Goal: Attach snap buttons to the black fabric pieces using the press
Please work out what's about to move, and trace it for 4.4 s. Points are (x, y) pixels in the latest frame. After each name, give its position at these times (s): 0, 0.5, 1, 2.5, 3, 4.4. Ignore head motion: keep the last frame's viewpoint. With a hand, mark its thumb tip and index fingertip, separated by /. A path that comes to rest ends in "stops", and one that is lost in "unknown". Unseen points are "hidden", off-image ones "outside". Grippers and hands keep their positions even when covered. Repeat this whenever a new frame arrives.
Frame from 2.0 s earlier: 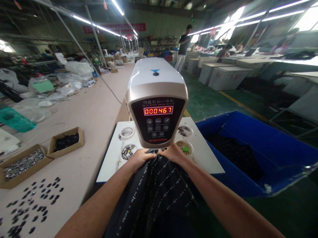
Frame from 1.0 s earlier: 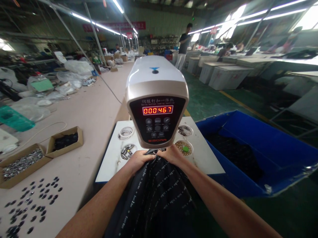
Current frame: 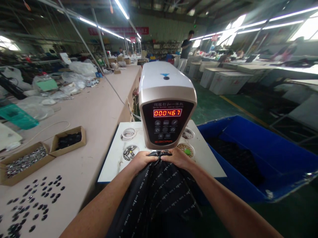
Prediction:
black printed fabric piece: (157, 190) (156, 190) (155, 190) (154, 190) (155, 190) (161, 197)
left hand: (158, 158)/(158, 158) (158, 158)/(158, 159) (156, 158)/(153, 162) (154, 158)/(152, 159) (154, 158)/(152, 159) (155, 167)/(155, 166)

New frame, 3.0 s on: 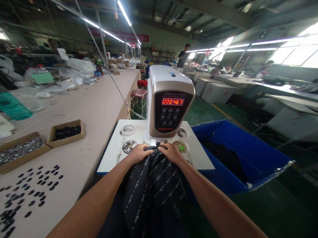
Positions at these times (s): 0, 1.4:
black printed fabric piece: (153, 180) (159, 185)
left hand: (153, 151)/(151, 153) (154, 158)/(154, 157)

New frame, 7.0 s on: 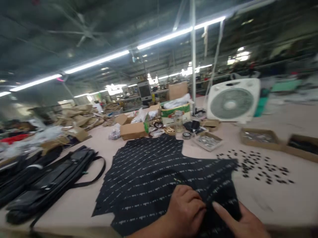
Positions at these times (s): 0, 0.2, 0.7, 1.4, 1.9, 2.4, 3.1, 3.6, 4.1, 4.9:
black printed fabric piece: (176, 195) (207, 214) outside outside outside outside outside outside outside outside
left hand: (204, 211)/(207, 207) (200, 194)/(201, 177) (237, 220)/(239, 227) outside outside outside outside outside outside outside

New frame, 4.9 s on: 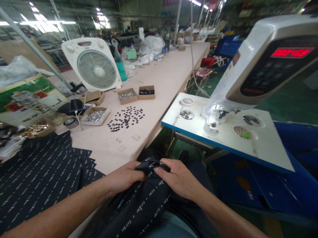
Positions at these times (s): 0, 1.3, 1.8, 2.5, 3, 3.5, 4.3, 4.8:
black printed fabric piece: (147, 197) (165, 173) (165, 173) (166, 174) (165, 174) (159, 192) (161, 203) (159, 203)
black snap button cap: hidden hidden (126, 125) (135, 131) (138, 133) (157, 173) (161, 185) (159, 188)
left hand: (145, 180)/(150, 178) (162, 177)/(160, 176) unknown
right hand: (156, 167)/(162, 176) (126, 140)/(124, 141) (128, 126)/(127, 127) (136, 130)/(135, 131) (138, 134)/(139, 131) (160, 174)/(157, 166) (166, 188)/(159, 173) (165, 190)/(153, 180)

